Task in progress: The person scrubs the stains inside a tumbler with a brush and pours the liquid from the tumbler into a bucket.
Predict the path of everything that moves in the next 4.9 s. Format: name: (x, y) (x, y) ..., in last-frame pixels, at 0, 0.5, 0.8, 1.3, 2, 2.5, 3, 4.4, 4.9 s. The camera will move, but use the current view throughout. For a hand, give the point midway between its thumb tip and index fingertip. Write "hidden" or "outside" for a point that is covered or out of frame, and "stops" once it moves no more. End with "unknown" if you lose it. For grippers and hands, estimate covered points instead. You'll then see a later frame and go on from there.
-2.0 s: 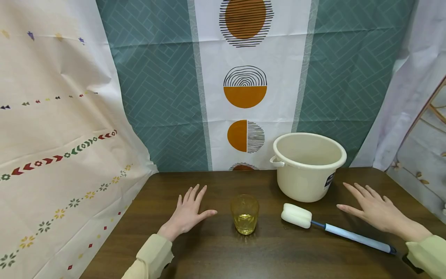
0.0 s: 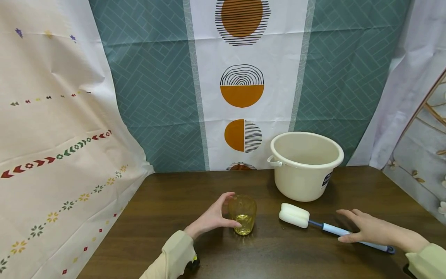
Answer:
sponge brush with blue handle: (331, 229) (331, 229) (331, 229) (331, 229) (330, 228) (328, 220) (327, 212) (313, 198) (307, 194)
right hand: (338, 224) (340, 234) (340, 236) (342, 238) (343, 238) (340, 230) (340, 219) (325, 202) (319, 198)

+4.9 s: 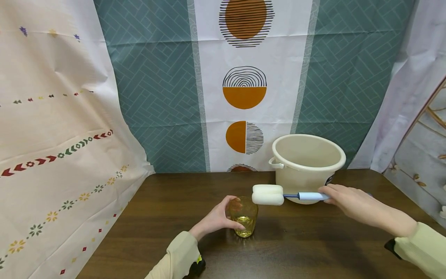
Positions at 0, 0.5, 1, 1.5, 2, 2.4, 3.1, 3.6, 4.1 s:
sponge brush with blue handle: (309, 196) (302, 193) (294, 190) (288, 190) (282, 190) (278, 189) (271, 188) (266, 188) (261, 190)
right hand: (321, 200) (313, 196) (306, 191) (299, 189) (295, 187) (290, 183) (281, 179) (272, 177) (265, 180)

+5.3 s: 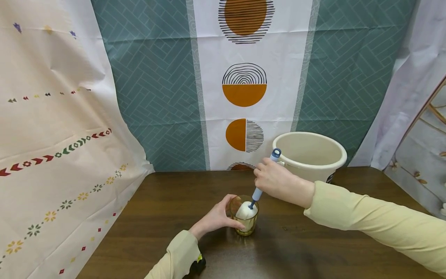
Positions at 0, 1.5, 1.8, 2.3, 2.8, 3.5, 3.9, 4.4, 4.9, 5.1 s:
sponge brush with blue handle: (259, 191) (262, 188) (262, 187) (262, 187) (263, 187) (261, 185) (262, 183) (265, 181) (268, 181) (269, 180)
right hand: (263, 181) (267, 178) (268, 178) (267, 177) (270, 177) (268, 175) (271, 173) (274, 172) stops

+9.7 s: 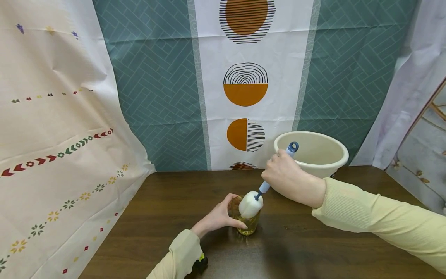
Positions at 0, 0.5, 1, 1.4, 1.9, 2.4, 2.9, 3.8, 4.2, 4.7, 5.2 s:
sponge brush with blue handle: (266, 185) (264, 185) (263, 187) (262, 188) (261, 190) (259, 192) (260, 192) stops
right hand: (274, 175) (270, 174) (268, 176) (268, 178) (266, 180) (264, 182) (264, 183) (267, 185) stops

